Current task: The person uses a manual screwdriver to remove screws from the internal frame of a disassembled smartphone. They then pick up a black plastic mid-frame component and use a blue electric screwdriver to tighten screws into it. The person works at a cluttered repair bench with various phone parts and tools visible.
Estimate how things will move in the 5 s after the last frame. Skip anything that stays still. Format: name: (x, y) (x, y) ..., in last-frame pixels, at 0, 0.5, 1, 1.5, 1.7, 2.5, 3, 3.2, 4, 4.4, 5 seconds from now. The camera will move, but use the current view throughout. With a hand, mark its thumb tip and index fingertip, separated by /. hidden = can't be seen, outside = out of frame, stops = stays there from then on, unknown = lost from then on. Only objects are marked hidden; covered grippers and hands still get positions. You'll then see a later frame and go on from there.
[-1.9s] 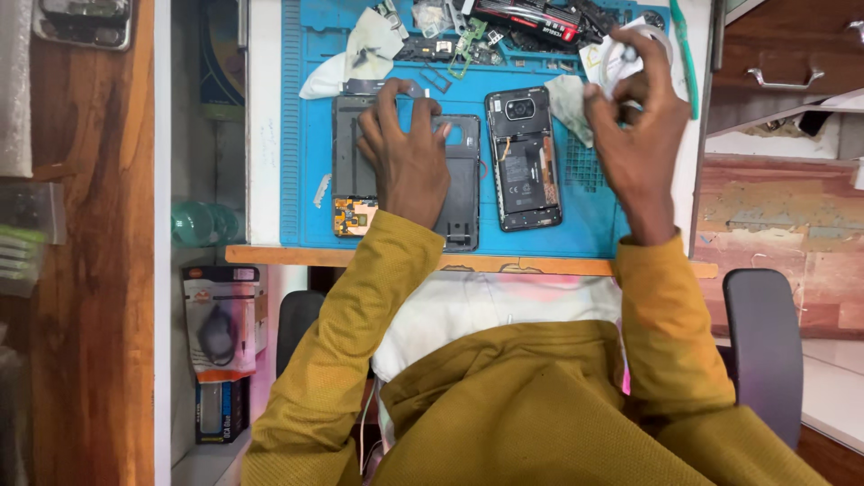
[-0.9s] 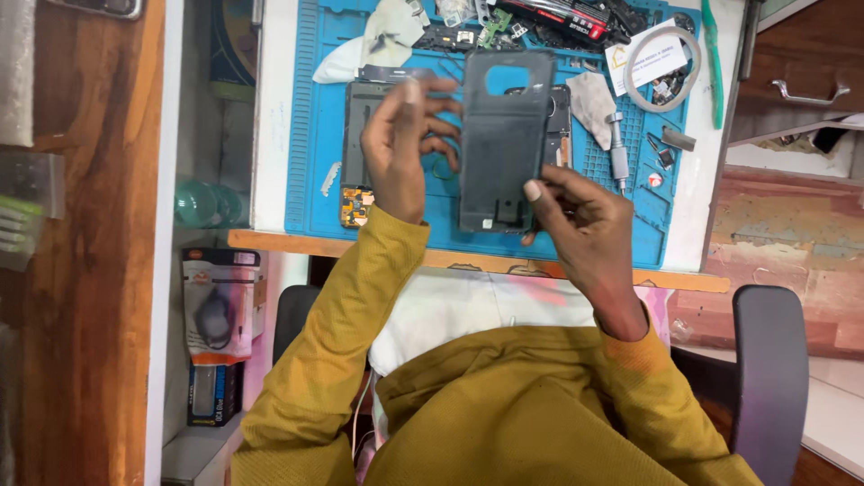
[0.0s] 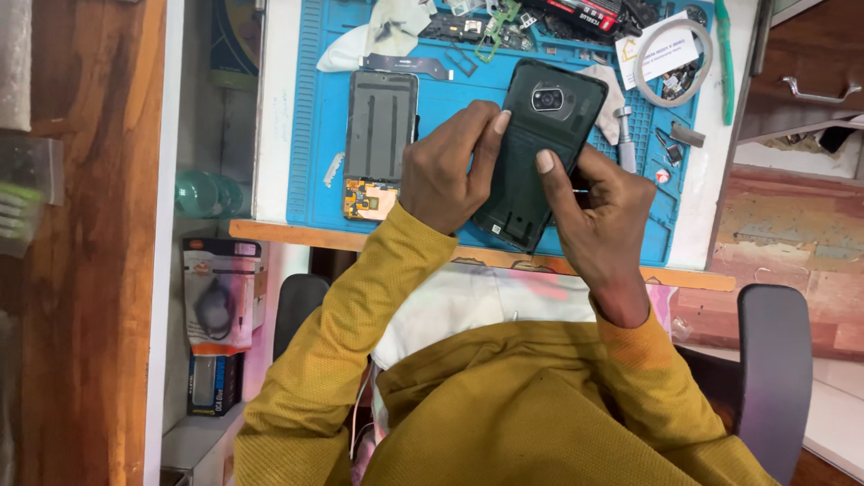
black phone back cover: (539, 154) (536, 159) (543, 165) (587, 144) (595, 141) (629, 151) (669, 139) (627, 130) (450, 152) stops
left hand: (503, 117)/(496, 119) (504, 121)/(492, 125) (503, 133)/(493, 136) (545, 184)/(534, 181) (600, 286)/(615, 273) (794, 362)/(860, 344) (599, 275)/(576, 263) (586, 258)/(571, 245) (481, 199)/(476, 209) (486, 203)/(482, 199) (484, 197)/(477, 198)
right hand: (543, 155)/(541, 151) (543, 162)/(543, 162) (555, 161)/(544, 164) (598, 145)/(581, 147) (633, 130)/(604, 160) (707, 141)/(647, 81) (784, 158)/(737, 54) (725, 159)/(663, 72) (525, 182)/(530, 166) (522, 192)/(528, 178) (514, 174)/(520, 162)

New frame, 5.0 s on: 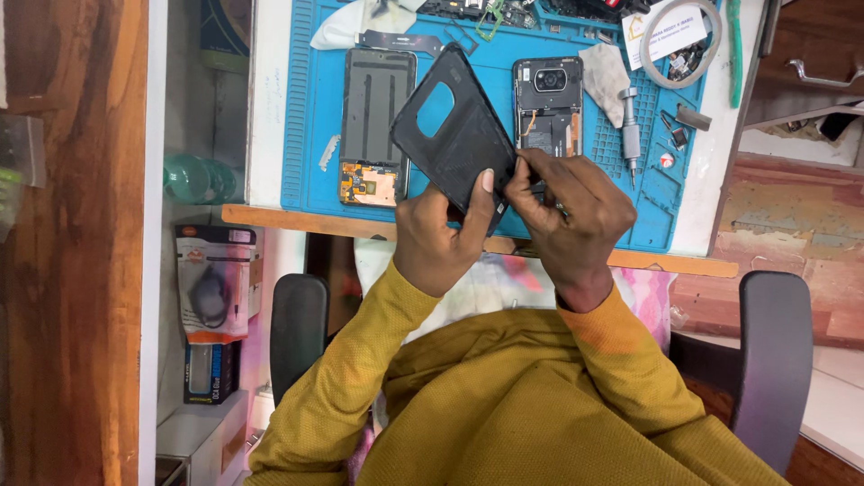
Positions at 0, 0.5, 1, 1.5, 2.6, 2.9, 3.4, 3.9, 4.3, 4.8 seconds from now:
black phone back cover: (456, 139) (434, 136) (438, 134) (454, 144) (460, 140) (458, 137) (445, 135) (434, 150) (436, 159) (415, 156)
left hand: (489, 183)/(481, 184) (479, 174)/(479, 179) (481, 177)/(481, 181) (494, 188)/(490, 191) (498, 188)/(490, 196) (497, 186)/(489, 192) (485, 181)/(474, 185) (483, 175)/(480, 177) (485, 179)/(486, 172) (465, 167)/(460, 171)
right hand: (520, 161)/(526, 149) (574, 149)/(568, 145) (594, 149)/(587, 133) (532, 158)/(532, 148) (528, 162)/(526, 150) (527, 163)/(526, 149) (520, 165)/(516, 151) (510, 179)/(506, 159) (515, 182)/(508, 157) (510, 165)/(506, 157)

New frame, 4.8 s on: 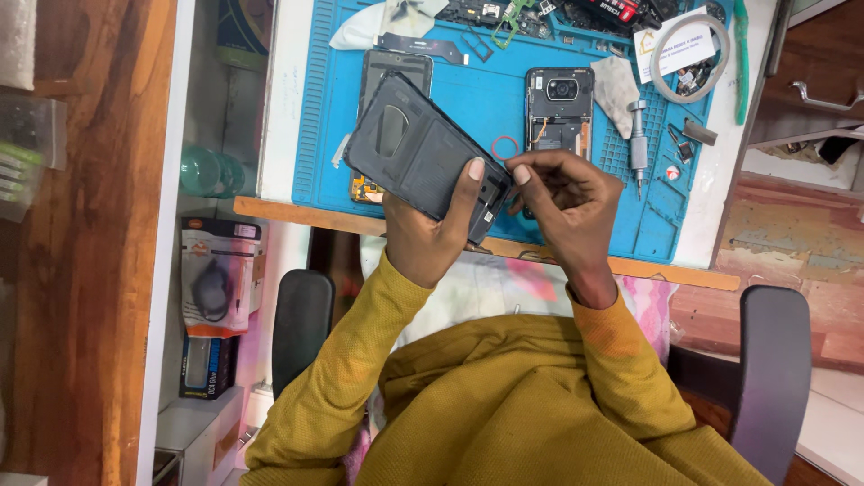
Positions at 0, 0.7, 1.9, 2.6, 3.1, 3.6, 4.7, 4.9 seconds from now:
black phone back cover: (428, 157) (443, 158) (408, 160) (436, 189) (451, 197) (425, 192) (437, 197) (430, 172)
left hand: (477, 168)/(471, 173) (488, 183)/(480, 192) (463, 167)/(462, 168) (487, 180)/(483, 169) (491, 190)/(494, 167) (476, 178)/(473, 161) (489, 187)/(490, 171) (483, 177)/(479, 163)
right hand: (520, 168)/(515, 161) (503, 186)/(514, 176) (507, 209)/(501, 207) (498, 213)/(495, 211) (487, 211)/(494, 200) (488, 208)/(491, 204) (508, 215)/(505, 213) (522, 207)/(518, 207)

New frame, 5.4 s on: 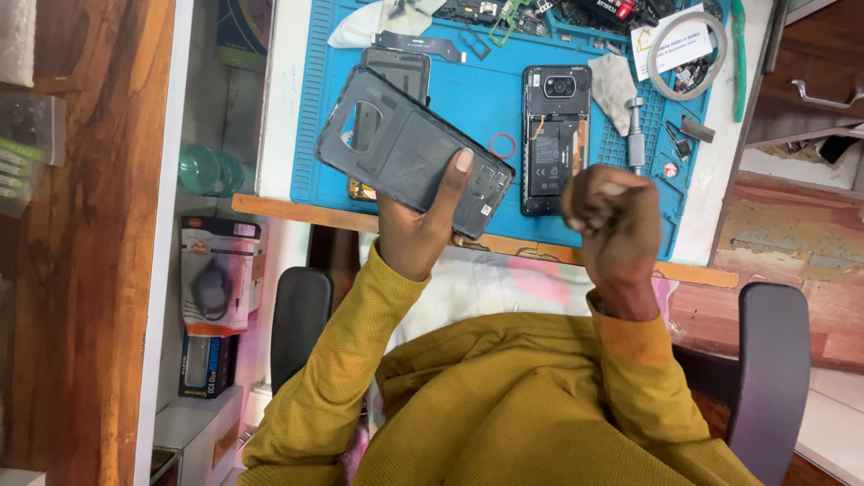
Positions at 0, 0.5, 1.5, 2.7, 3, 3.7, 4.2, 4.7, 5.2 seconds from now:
black phone back cover: (414, 153) (414, 164) (440, 164) (440, 172) (456, 184) (424, 154) (419, 153) (429, 160) (457, 183)
left hand: (465, 162)/(460, 163) (470, 168)/(462, 163) (487, 172)/(481, 160) (489, 177)/(488, 165) (496, 192)/(501, 172) (479, 164)/(475, 174) (470, 164)/(465, 164) (483, 173)/(477, 167) (497, 196)/(506, 170)
right hand: (604, 179)/(591, 213) (493, 210)/(493, 210) (518, 208)/(513, 206) (509, 205)/(505, 205) (508, 207)/(508, 205) (534, 199)/(535, 201) (627, 180)/(621, 210) (510, 201)/(509, 202) (522, 199)/(515, 201)

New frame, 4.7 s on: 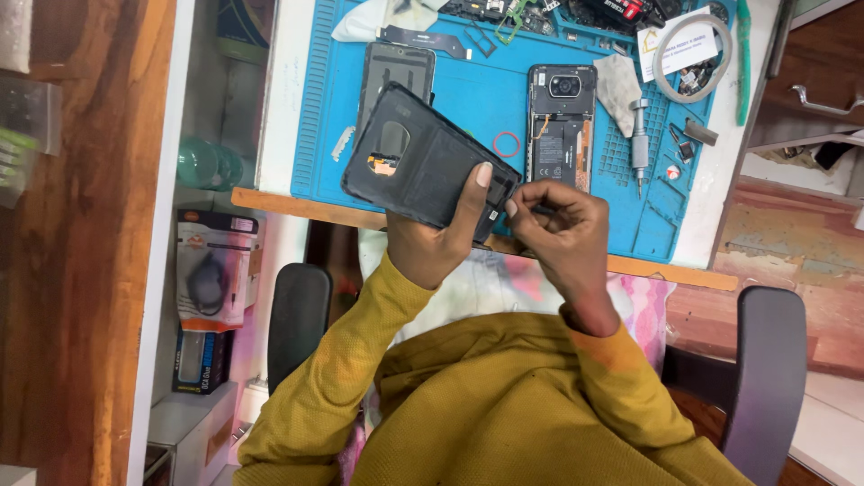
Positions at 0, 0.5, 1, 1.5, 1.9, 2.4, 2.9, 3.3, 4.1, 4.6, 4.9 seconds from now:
black phone back cover: (431, 162) (458, 185) (447, 172) (434, 169) (453, 193) (448, 181) (426, 161) (422, 154) (440, 152) (425, 152) (430, 157)
left hand: (485, 176)/(480, 170) (498, 199)/(508, 172) (494, 185)/(495, 165) (488, 176)/(484, 165) (490, 199)/(502, 172) (487, 196)/(500, 169) (480, 168)/(473, 163) (473, 165)/(470, 170) (493, 165)/(484, 154) (479, 161)/(474, 163) (484, 168)/(477, 160)
right hand: (512, 204)/(510, 204) (523, 201)/(516, 203) (521, 198)/(517, 195) (513, 194)/(512, 192) (512, 198)/(510, 188) (536, 193)/(530, 189) (688, 163)/(658, 194) (515, 181)/(512, 180) (527, 178)/(526, 168) (519, 174)/(517, 169) (513, 177)/(509, 167)

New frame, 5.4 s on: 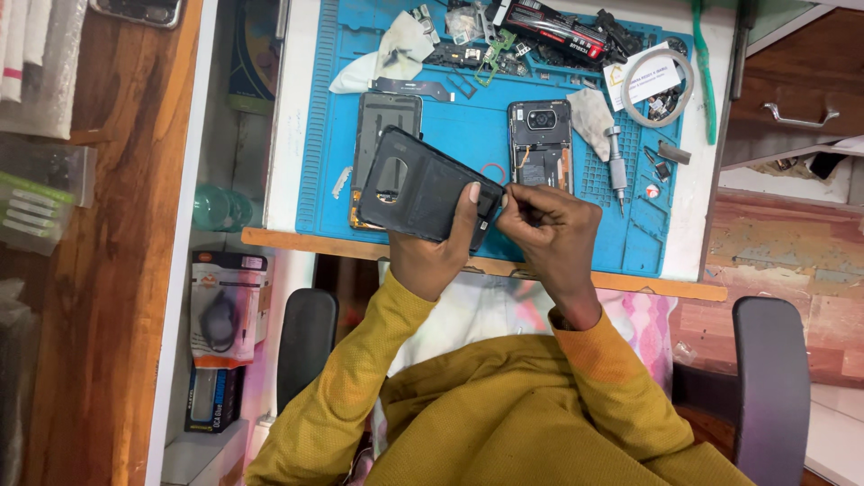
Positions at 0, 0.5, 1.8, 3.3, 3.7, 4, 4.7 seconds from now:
black phone back cover: (429, 188) (423, 188) (460, 210) (434, 183) (423, 178) (417, 180) (429, 186)
left hand: (474, 193)/(470, 184) (472, 191)/(464, 181) (492, 212)/(490, 199) (473, 207)/(468, 202) (466, 199)/(460, 201) (461, 196)/(457, 196) (471, 206)/(464, 202)
right hand: (508, 200)/(508, 185) (511, 190)/(503, 190) (518, 202)/(515, 195) (500, 218)/(500, 211) (521, 208)/(517, 198) (500, 220)/(496, 200) (503, 239)/(493, 226)

